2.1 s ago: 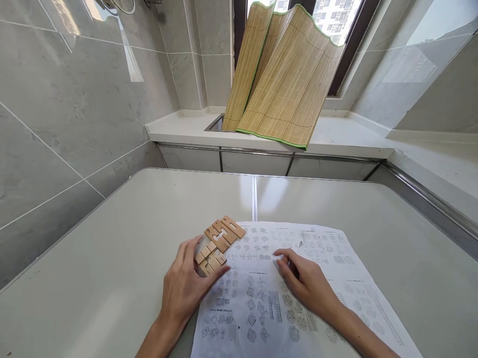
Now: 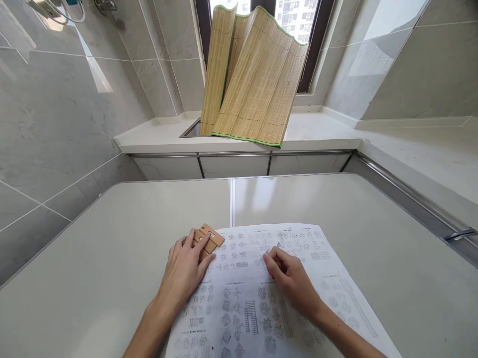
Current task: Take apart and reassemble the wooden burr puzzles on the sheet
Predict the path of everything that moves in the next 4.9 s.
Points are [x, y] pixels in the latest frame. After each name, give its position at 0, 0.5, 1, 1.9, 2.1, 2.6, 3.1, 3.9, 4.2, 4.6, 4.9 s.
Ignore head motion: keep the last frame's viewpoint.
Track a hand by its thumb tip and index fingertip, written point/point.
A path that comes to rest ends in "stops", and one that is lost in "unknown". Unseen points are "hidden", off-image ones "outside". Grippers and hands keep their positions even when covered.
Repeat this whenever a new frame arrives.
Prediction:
notched brown wooden slat: [201, 249] [240, 264] [238, 266] [232, 253] [234, 254] [242, 254] [247, 259] [247, 261] [248, 256] stops
brown wooden slat with oval slot: [214, 235] [256, 249] [260, 249] [267, 243] [269, 239] [268, 247] [265, 248] [261, 251] [246, 261] stops
brown wooden slat with side notch: [206, 242] [247, 257] [248, 254] [234, 248] stops
left hand: [211, 251]/[209, 235] [249, 273]/[251, 245] [247, 279]/[242, 241] [211, 242]/[240, 239] [221, 242]/[243, 243] [239, 252]/[247, 255] [247, 259]/[247, 263] [250, 264]/[260, 274] [250, 263]/[255, 281] [250, 264]/[258, 278] [250, 265]/[255, 282]
right hand: [264, 254]/[276, 274] [264, 257]/[266, 263] [263, 259]/[259, 248] [271, 246]/[268, 250] [273, 243]/[270, 251] [267, 254]/[263, 255] [268, 262]/[263, 252] [271, 264]/[259, 243] [262, 278]/[247, 260] stops

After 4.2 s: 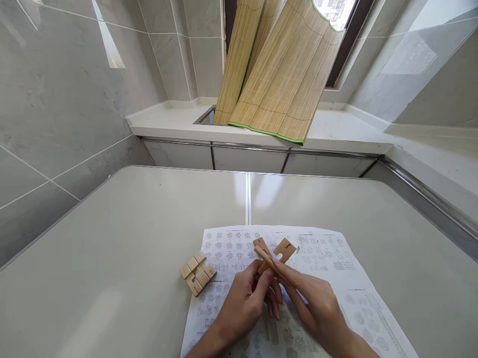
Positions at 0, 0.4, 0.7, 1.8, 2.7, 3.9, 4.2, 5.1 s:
notched brown wooden slat: [276, 258] [277, 257] [278, 258] [252, 238] [260, 245] [275, 260] stops
brown wooden slat with oval slot: [270, 263] [271, 262] [270, 263] [250, 243] [256, 248] hidden hidden [273, 259]
brown wooden slat with side notch: [262, 249] [262, 249] [262, 249] [262, 249] [282, 252] [276, 265] [276, 262] [273, 264]
left hand: [279, 267]/[282, 285] [280, 267]/[284, 282] [280, 269]/[280, 286] [251, 248]/[256, 265] [254, 253]/[258, 266] [263, 271]/[266, 277] stops
right hand: [287, 282]/[276, 262] [289, 281]/[280, 262] [287, 284]/[280, 264] [287, 280]/[284, 257] [288, 259]/[288, 254] [292, 279]/[282, 280] [289, 281]/[281, 279] [282, 272]/[275, 273]

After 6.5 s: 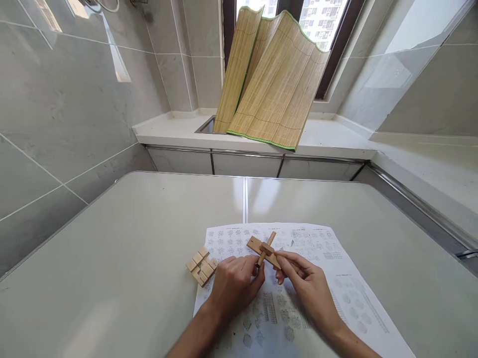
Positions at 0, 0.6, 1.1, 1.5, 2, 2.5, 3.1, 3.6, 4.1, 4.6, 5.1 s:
notched brown wooden slat: [266, 249] [268, 249] [311, 222] [319, 230] stops
brown wooden slat with oval slot: [266, 249] [269, 246] [308, 221] [315, 227] stops
brown wooden slat with side notch: [265, 253] [268, 250] [314, 225] [321, 232] stops
light wooden block burr puzzle: [202, 266] [202, 266] [203, 266] [203, 264] [255, 272] [263, 269] [261, 270] [261, 274] [260, 272] [251, 262] [254, 263]
left hand: [257, 262]/[257, 274] [261, 268]/[260, 274] [216, 274]/[200, 247] [211, 270]/[200, 249] [259, 287]/[257, 252] [266, 292]/[259, 255] [267, 295]/[256, 254] [270, 299]/[265, 261] [272, 303]/[260, 256] [260, 273]/[247, 243] [261, 278]/[253, 247]
right hand: [278, 258]/[271, 256] [285, 257]/[276, 254] [325, 229]/[321, 225] [329, 232]/[327, 231] [316, 244]/[312, 244] [275, 284]/[272, 274] [278, 270]/[267, 263] [270, 277]/[268, 272] [271, 270]/[270, 262] [266, 278]/[265, 264] [268, 271]/[268, 271]

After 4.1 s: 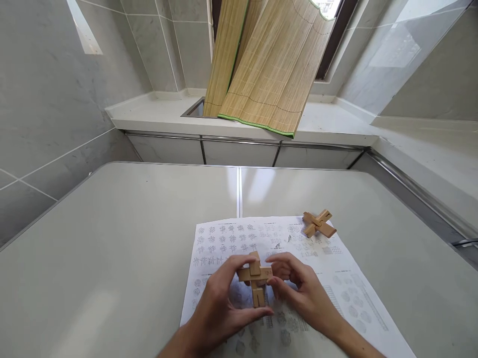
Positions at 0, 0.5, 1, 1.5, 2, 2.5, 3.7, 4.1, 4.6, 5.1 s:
light wooden block burr puzzle: [255, 277] [245, 266] [248, 268] [255, 278] [257, 283] [259, 286] [269, 256] [295, 230] [295, 225] [295, 225]
left hand: [269, 313]/[255, 261] [255, 279]/[240, 245] [257, 284]/[247, 250] [261, 296]/[256, 262] [265, 297]/[260, 267] [268, 304]/[265, 274] [261, 290]/[249, 245] [251, 271]/[250, 257] [246, 264]/[247, 265] [204, 234]/[202, 227]
right hand: [268, 277]/[266, 266] [262, 282]/[260, 267] [264, 278]/[263, 275] [263, 285]/[269, 281] [268, 290]/[265, 287] [268, 296]/[264, 293] [279, 253]/[287, 283] [301, 231]/[301, 243] [284, 243]/[290, 254] [283, 246]/[287, 255]

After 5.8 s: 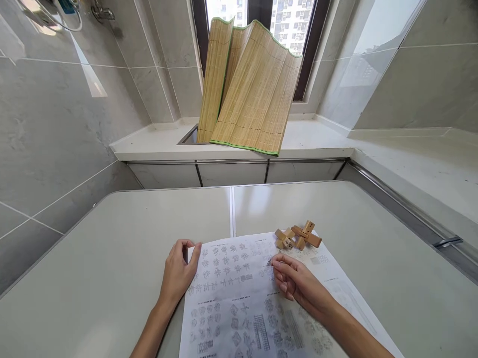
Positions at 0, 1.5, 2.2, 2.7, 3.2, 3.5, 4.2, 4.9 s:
notched brown wooden slat: [305, 235] [305, 235] [313, 236] [302, 254] [268, 292] [260, 294] [259, 288] [257, 295]
brown wooden slat with oval slot: [302, 233] [302, 233] [312, 235] [305, 260] [269, 296] [262, 299] [257, 296] [254, 297]
brown wooden slat with side notch: [308, 237] [308, 237] [314, 234] [304, 252] [263, 291] [253, 296] [248, 299] [246, 307]
left hand: [201, 243]/[195, 249] [215, 259]/[219, 257] [231, 275]/[239, 278] [236, 281]/[243, 281] [283, 352]/[255, 269] [275, 331]/[249, 266] [271, 330]/[249, 271] [266, 336]/[246, 270]
right hand: [273, 260]/[275, 268] [318, 234]/[318, 257] [313, 235]/[322, 259] [284, 258]/[281, 264] [265, 302]/[257, 307] [257, 314]/[252, 309] [264, 284]/[258, 289] [263, 290]/[258, 294]

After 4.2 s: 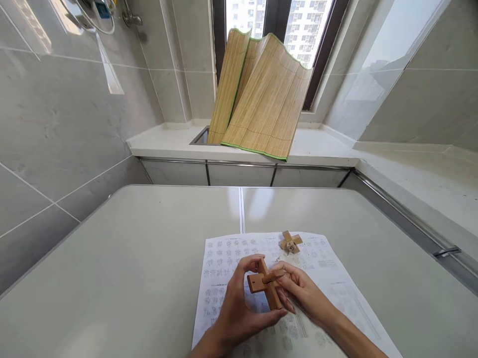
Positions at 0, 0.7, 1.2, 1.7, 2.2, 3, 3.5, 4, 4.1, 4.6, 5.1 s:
notched brown wooden slat: [270, 277] [269, 284] [258, 287] [243, 258] [250, 260] [267, 268] [271, 278] [271, 279] [271, 279] [270, 281] [270, 276]
brown wooden slat with oval slot: [269, 284] [266, 284] [265, 284] [244, 261] [250, 261] [262, 271] stops
brown wooden slat with side notch: [264, 282] [264, 289] [276, 286] [268, 267] [262, 288] [273, 276] stops
left hand: [283, 314]/[263, 260] [277, 320]/[261, 259] [273, 312]/[258, 257] [254, 270]/[242, 249] [261, 275]/[259, 254] [267, 288]/[273, 265] [268, 292]/[275, 275] [268, 291]/[275, 276] [267, 291]/[275, 275] [263, 284]/[276, 279] [258, 285]/[278, 273]
right hand: [276, 273]/[269, 279] [275, 278]/[269, 284] [286, 275]/[279, 282] [277, 268]/[277, 273] [267, 288]/[264, 292] [279, 277]/[273, 270] [279, 280]/[274, 282] [278, 282]/[273, 285] [278, 282]/[273, 285] [278, 284]/[273, 288] [279, 278]/[274, 281]

